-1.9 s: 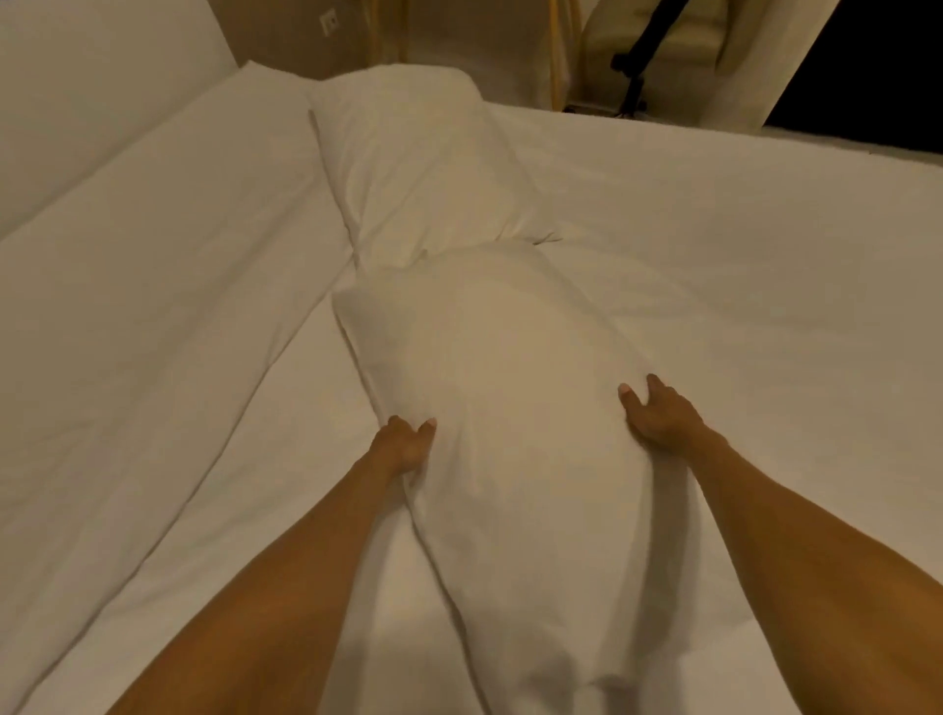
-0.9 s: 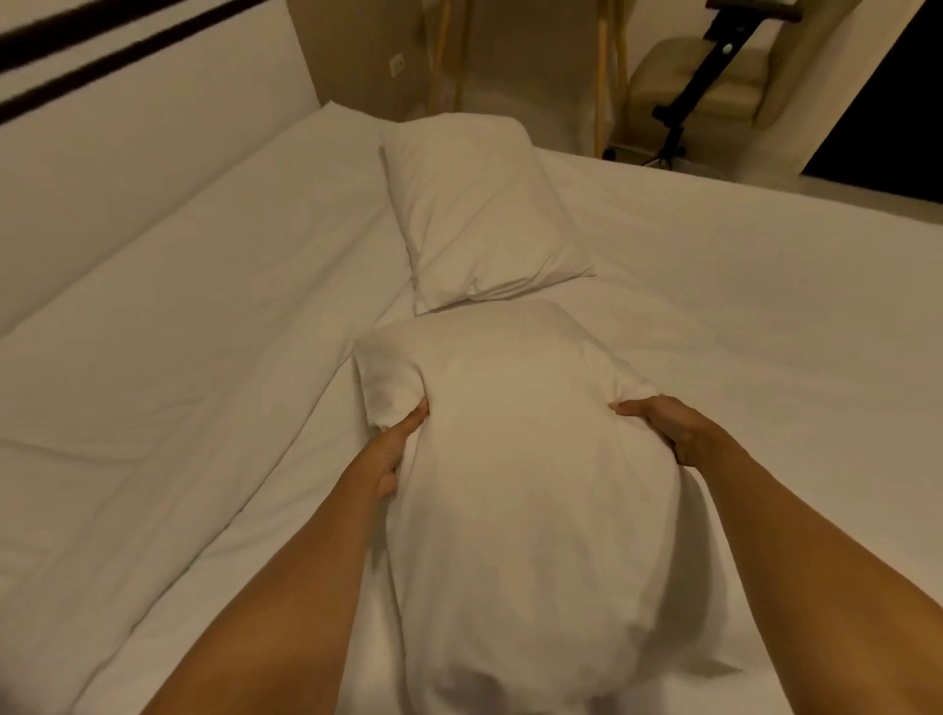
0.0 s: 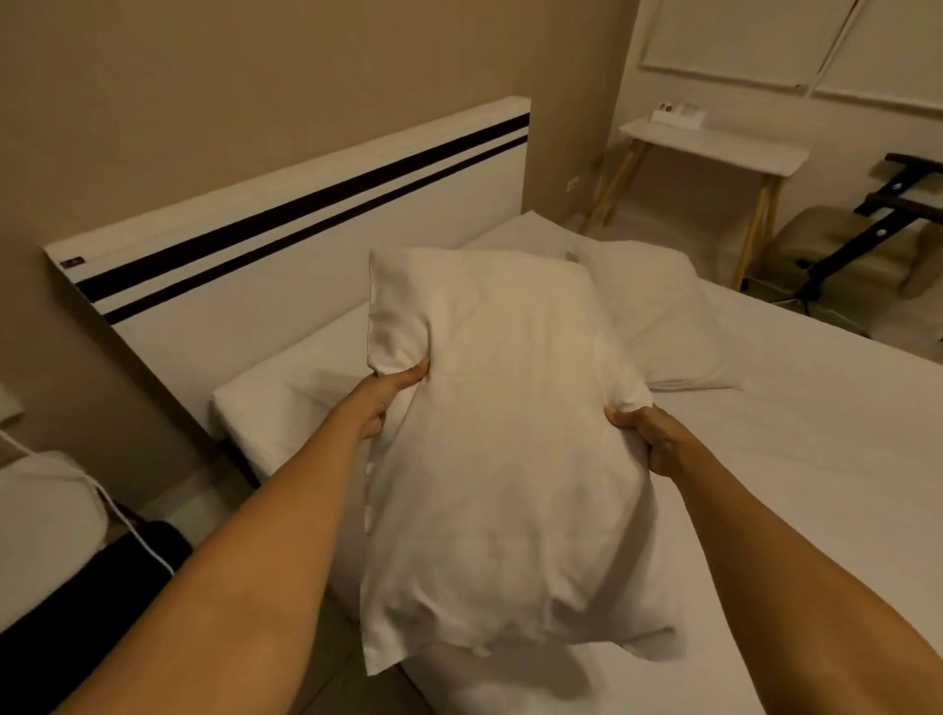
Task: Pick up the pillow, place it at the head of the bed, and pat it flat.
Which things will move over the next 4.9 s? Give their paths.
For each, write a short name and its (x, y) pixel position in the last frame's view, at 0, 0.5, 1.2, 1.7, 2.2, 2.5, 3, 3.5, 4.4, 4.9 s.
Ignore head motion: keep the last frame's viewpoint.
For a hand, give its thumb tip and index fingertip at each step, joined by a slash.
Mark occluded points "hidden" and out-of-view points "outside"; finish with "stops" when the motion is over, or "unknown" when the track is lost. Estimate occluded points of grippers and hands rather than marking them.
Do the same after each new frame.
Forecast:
white pillow: (508, 450) (374, 388) (313, 340) (310, 327) (333, 313) (346, 332) (350, 337) (343, 333) stops
left hand: (433, 359)/(422, 371) (300, 303)/(303, 318) (268, 267)/(267, 282) (299, 263)/(302, 271) (332, 258)/(333, 257) (347, 274)/(342, 270) (335, 289)/(329, 289) (336, 304)/(327, 296) (318, 328)/(298, 323) (340, 359)/(325, 355)
right hand: (599, 415)/(604, 407) (463, 354)/(472, 353) (391, 316)/(397, 314) (374, 332)/(390, 342) (378, 336)/(388, 342) (383, 351)/(397, 354) (395, 335)/(425, 332) (360, 292)/(362, 283) (381, 295)/(383, 285) (404, 317)/(406, 308)

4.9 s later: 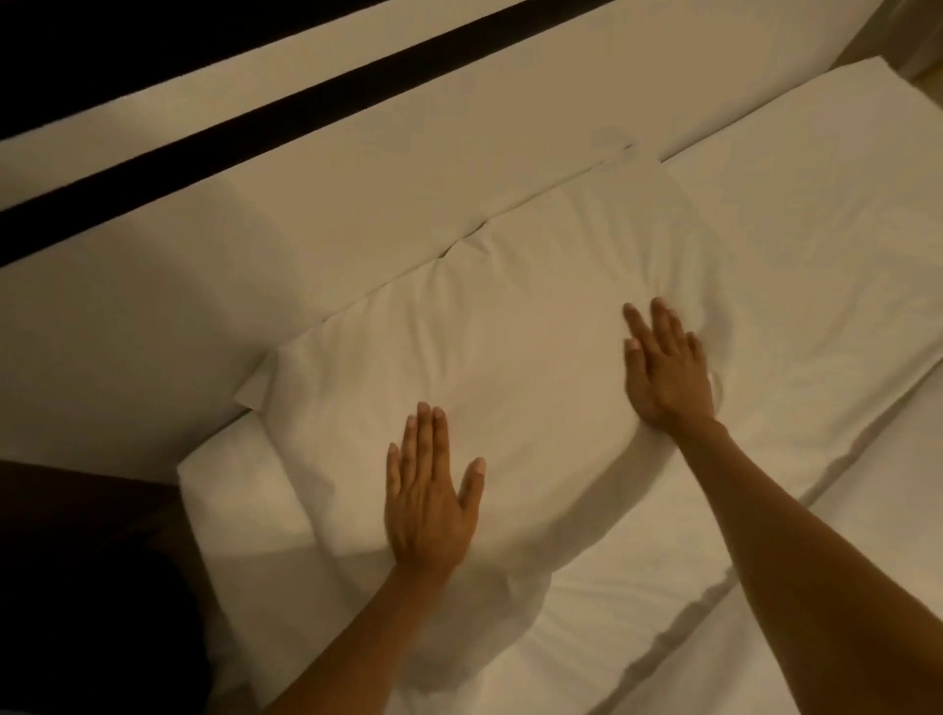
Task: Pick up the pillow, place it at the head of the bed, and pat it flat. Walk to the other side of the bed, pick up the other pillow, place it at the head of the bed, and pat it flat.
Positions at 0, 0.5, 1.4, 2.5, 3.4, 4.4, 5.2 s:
left hand: (474, 460)/(434, 420) (489, 378)/(432, 343) (354, 356)/(302, 346) (495, 393)/(411, 276) unknown
right hand: (633, 345)/(631, 311) (647, 264)/(655, 227) (668, 240)/(685, 216) outside unknown

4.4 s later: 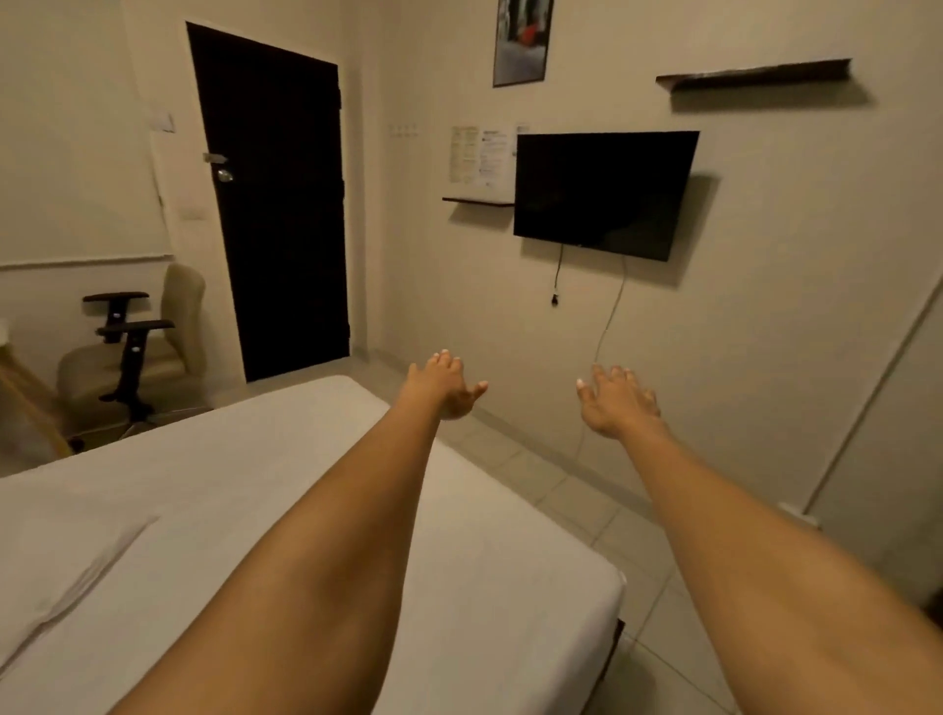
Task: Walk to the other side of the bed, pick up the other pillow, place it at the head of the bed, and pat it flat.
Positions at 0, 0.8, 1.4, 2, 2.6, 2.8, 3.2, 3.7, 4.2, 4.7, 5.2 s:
left hand: (484, 383)/(454, 353) (731, 367)/(703, 347) (700, 321)/(677, 309) (644, 298)/(622, 291) (577, 291)/(555, 286) (546, 281)/(526, 274) (494, 264)/(475, 258) (441, 252)/(423, 248) (391, 245)/(373, 241) (346, 234)/(329, 231) (314, 227)/(297, 225)
right hand: (580, 382)/(598, 365) (812, 379)/(829, 370) (759, 325)/(767, 318) (689, 303)/(691, 299) (608, 292)/(604, 288) (575, 282)/(572, 277) (520, 261)/(517, 258) (463, 252)/(459, 249) (413, 242)/(408, 238) (373, 234)/(370, 231) (335, 223)/(330, 221)

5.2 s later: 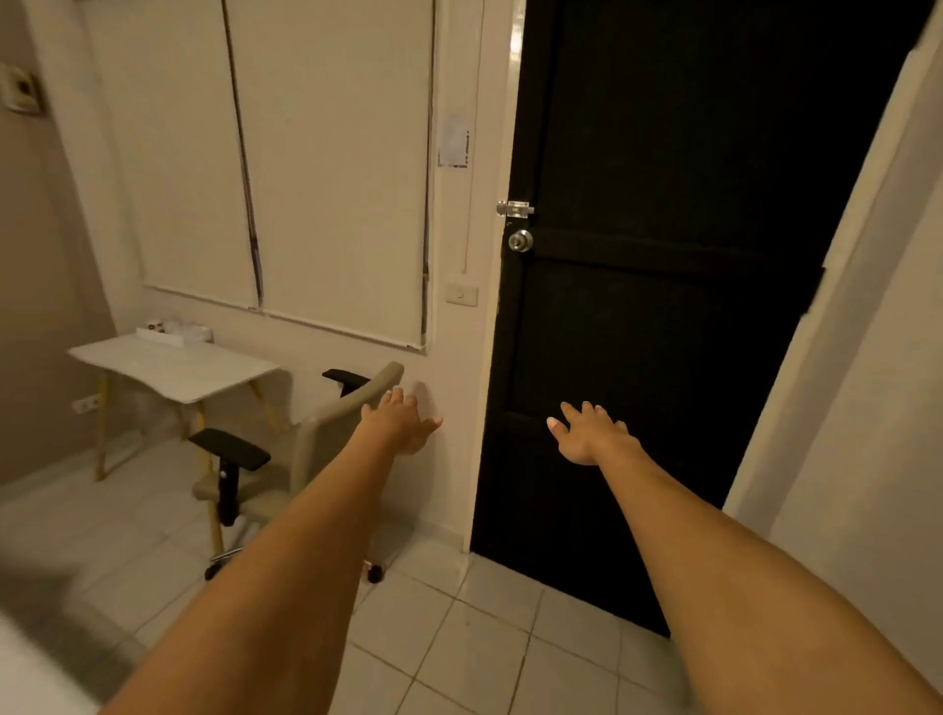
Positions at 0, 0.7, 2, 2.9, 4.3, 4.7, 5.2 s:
left hand: (437, 419)/(410, 391) (283, 353)/(251, 343) outside outside outside outside outside
right hand: (551, 421)/(566, 403) (358, 341)/(367, 333) (27, 346)/(26, 342) outside outside outside outside

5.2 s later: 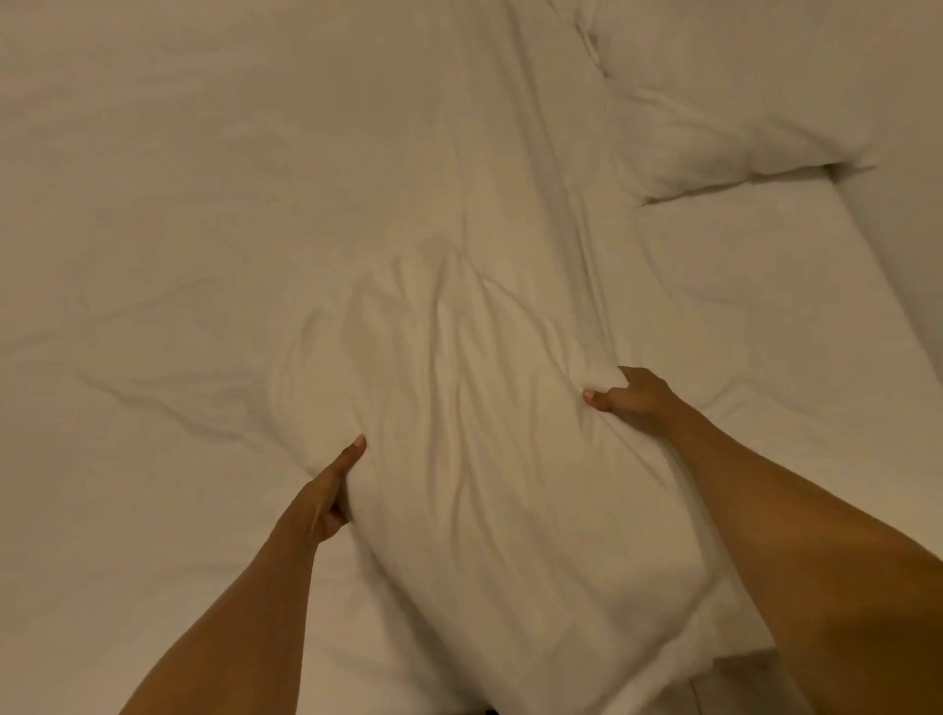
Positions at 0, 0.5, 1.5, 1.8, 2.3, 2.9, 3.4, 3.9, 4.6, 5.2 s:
white pillow: (494, 479) (574, 446) (842, 403) (827, 393) (786, 390) (768, 376) stops
left hand: (371, 441)/(373, 455) (443, 384)/(423, 391) (779, 282)/(736, 303) (784, 271)/(735, 288) (739, 275)/(693, 284) (833, 232)/(817, 193) (902, 307)/(921, 290) (824, 224)/(821, 195) (847, 312)/(873, 291) (740, 187)/(743, 155)
right hand: (579, 392)/(598, 379) (740, 393)/(764, 375) outside outside outside outside (942, 363)/outside outside (876, 389)/(924, 391) outside

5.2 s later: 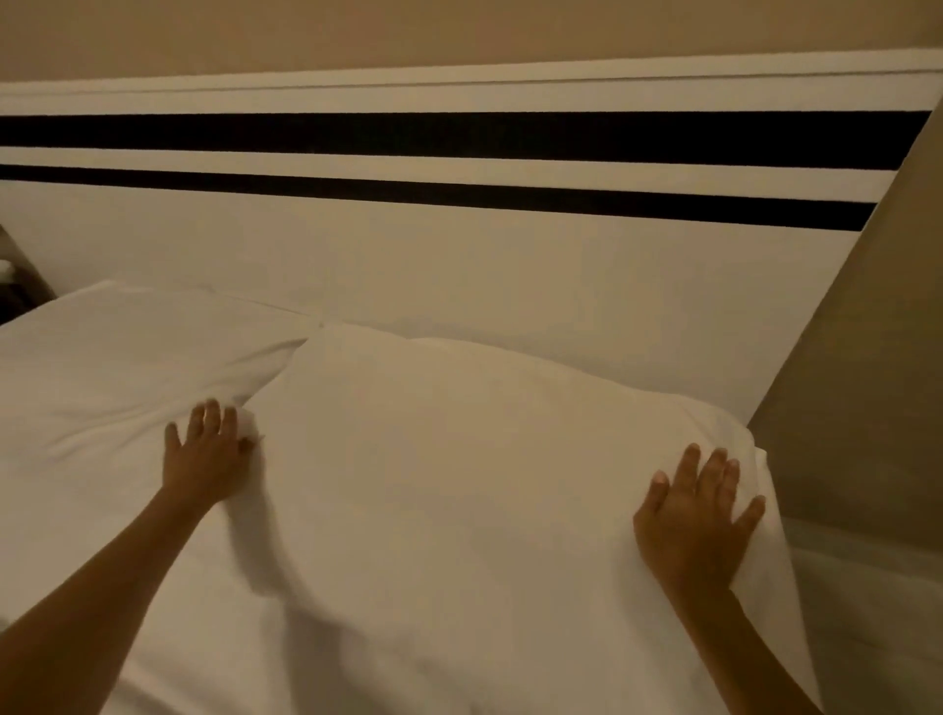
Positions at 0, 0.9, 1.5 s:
left hand: (247, 433)/(222, 409) (354, 379)/(338, 358) (423, 367)/(417, 354)
right hand: (663, 477)/(699, 449) (581, 440)/(607, 402) (587, 404)/(606, 390)

